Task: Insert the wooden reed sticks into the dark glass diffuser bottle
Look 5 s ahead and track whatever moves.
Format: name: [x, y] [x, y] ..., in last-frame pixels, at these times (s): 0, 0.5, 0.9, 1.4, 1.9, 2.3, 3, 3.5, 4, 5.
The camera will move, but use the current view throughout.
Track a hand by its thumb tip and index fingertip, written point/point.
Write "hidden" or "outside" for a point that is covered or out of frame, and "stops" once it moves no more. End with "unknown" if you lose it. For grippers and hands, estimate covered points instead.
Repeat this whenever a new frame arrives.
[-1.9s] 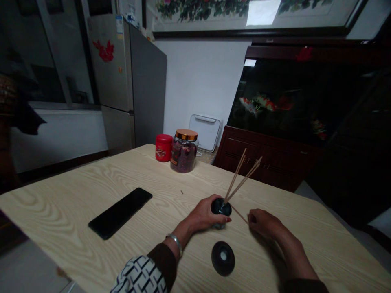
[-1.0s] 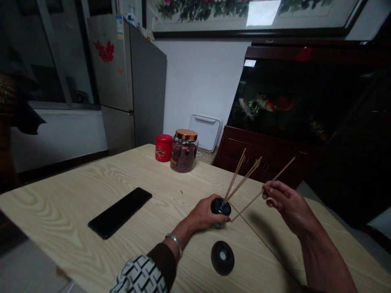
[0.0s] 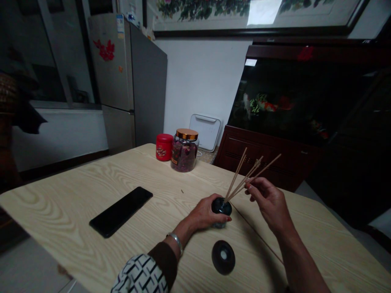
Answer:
dark glass diffuser bottle: [221, 212] [221, 211] [221, 211] [221, 211] [221, 211] [221, 211] [221, 211] [221, 211] [221, 209] [232, 197]
wooden reed stick: [254, 177] [245, 181] [247, 180] [247, 180] [247, 180] [247, 180] hidden hidden hidden hidden
wooden reed stick: [263, 240] [263, 240] [248, 222] [248, 222] [255, 195] [268, 181] [269, 177] [248, 177] [242, 176] hidden
bunch of wooden reed sticks: [241, 177] [241, 177] [241, 177] [241, 177] [241, 177] [241, 177] [241, 177] [241, 177] [237, 174] [247, 165]
left hand: [231, 221]/[226, 202] [231, 220]/[226, 202] [230, 221]/[225, 202] [230, 221]/[225, 202] [230, 221]/[226, 202] [231, 221]/[226, 202] [231, 221]/[226, 202] [231, 221]/[226, 202] [230, 226]/[225, 200] [223, 212]/[227, 201]
right hand: [248, 184]/[247, 185] [238, 193]/[237, 194] [255, 223]/[253, 223] [254, 224]/[253, 223] [257, 190]/[256, 188] [269, 181]/[270, 179] [265, 179]/[266, 178] [242, 185]/[242, 184] [223, 206]/[227, 193] [249, 209]/[246, 204]

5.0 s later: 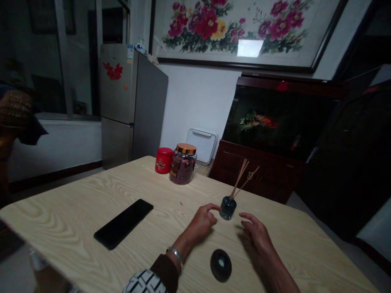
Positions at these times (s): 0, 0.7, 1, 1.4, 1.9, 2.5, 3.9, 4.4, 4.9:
left hand: [220, 221]/[223, 211] [244, 160]/[239, 120] [241, 178]/[237, 141] [232, 185]/[234, 168] [187, 206]/[189, 205] [179, 201]/[180, 203] unknown
right hand: [242, 218]/[240, 213] [354, 168]/[343, 123] [337, 179]/[323, 137] [299, 193]/[285, 162] [247, 233]/[244, 232] [241, 212]/[239, 212] [237, 222]/[237, 220] [238, 221]/[238, 219] unknown

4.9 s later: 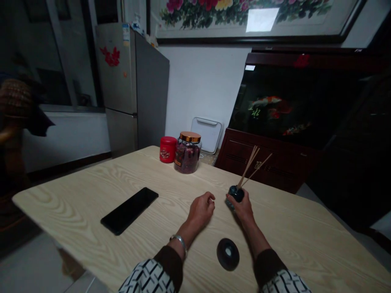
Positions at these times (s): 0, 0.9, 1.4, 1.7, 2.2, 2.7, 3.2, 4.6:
dark glass diffuser bottle: [233, 203] [229, 216] [227, 216] [228, 215] [229, 217] stops
round black lid: [228, 254] [228, 254] [228, 254] [227, 253] [245, 195] [236, 201] stops
bunch of wooden reed sticks: [258, 168] [281, 170] [250, 225] [242, 250] stops
left hand: [212, 203]/[216, 200] [233, 233]/[230, 206] stops

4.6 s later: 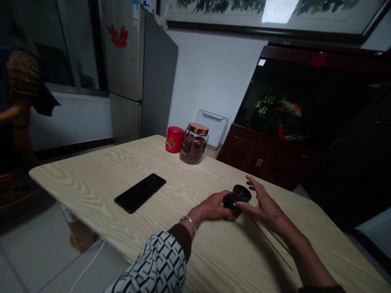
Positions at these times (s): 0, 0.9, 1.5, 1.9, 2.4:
right hand: [240, 201]/[246, 177] [257, 192]/[255, 182] [241, 199]/[242, 186] [240, 200]/[244, 185] [234, 213]/[241, 198]

